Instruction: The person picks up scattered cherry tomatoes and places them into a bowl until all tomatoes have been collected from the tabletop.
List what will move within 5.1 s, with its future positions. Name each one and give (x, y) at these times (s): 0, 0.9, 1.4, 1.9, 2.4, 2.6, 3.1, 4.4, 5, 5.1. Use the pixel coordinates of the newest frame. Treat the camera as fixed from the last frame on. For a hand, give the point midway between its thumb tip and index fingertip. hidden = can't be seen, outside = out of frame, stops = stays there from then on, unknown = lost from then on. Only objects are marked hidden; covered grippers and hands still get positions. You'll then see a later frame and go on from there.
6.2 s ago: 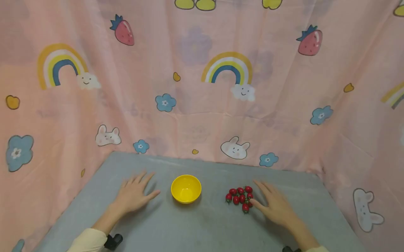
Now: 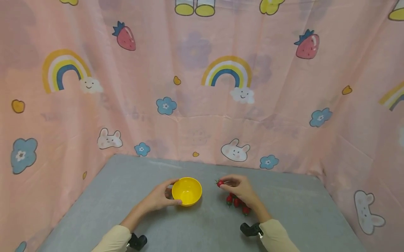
red cherry tomato: (220, 183) (203, 185) (185, 197) stops
red cherry tomato: (251, 198) (251, 198) (251, 198) (251, 198) (251, 198) (251, 198) (251, 198) (251, 196) (252, 191) (251, 190)
right hand: (226, 183) (208, 184) (207, 185) (228, 182) (253, 185) (255, 189) (258, 193) (255, 195) (256, 191) (255, 191)

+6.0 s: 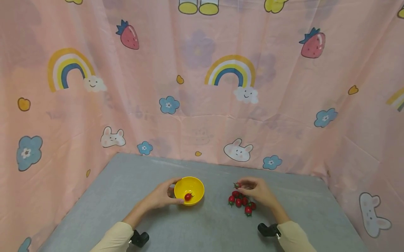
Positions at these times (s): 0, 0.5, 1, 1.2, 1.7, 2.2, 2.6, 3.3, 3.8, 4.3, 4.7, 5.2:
red cherry tomato: (238, 185) (228, 184) (218, 182) (214, 182) (206, 184) (192, 194) stops
right hand: (242, 186) (233, 185) (223, 183) (220, 183) (212, 184) (208, 185) (219, 183) (249, 185) (259, 194) (257, 201) stops

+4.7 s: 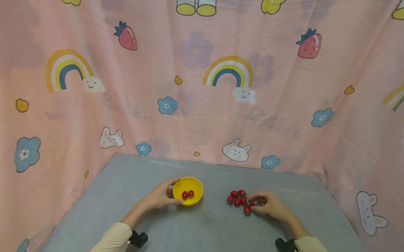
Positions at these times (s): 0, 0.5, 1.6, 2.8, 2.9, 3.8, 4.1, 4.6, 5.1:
red cherry tomato: (251, 204) (252, 202) (251, 193) (237, 187) (236, 187) (225, 186) (218, 186) (207, 186) (201, 187)
right hand: (254, 203) (255, 201) (255, 192) (242, 187) (241, 186) (230, 185) (224, 185) (213, 186) (207, 186)

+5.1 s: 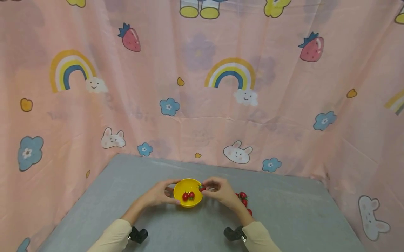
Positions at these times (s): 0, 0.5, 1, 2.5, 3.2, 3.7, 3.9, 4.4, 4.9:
red cherry tomato: (202, 188) (189, 201) stops
red cherry tomato: (250, 212) (250, 212) (250, 212) (249, 212) (235, 200) (221, 193) (216, 190) (203, 189) (194, 196)
right hand: (208, 188) (211, 185) (238, 189) (252, 210) (238, 199) (225, 193) (220, 190) (207, 188) (202, 188)

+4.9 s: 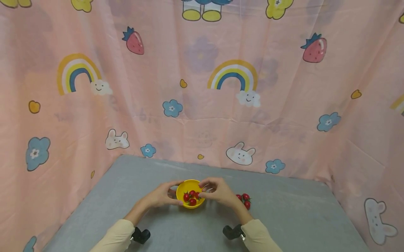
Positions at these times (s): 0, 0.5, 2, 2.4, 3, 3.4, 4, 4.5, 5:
red cherry tomato: (247, 204) (247, 204) (247, 204) (246, 205) (250, 202) (253, 206) stops
right hand: (205, 189) (220, 188) (250, 204) (250, 205) (253, 202) (255, 204) (264, 208) (262, 207) (258, 207)

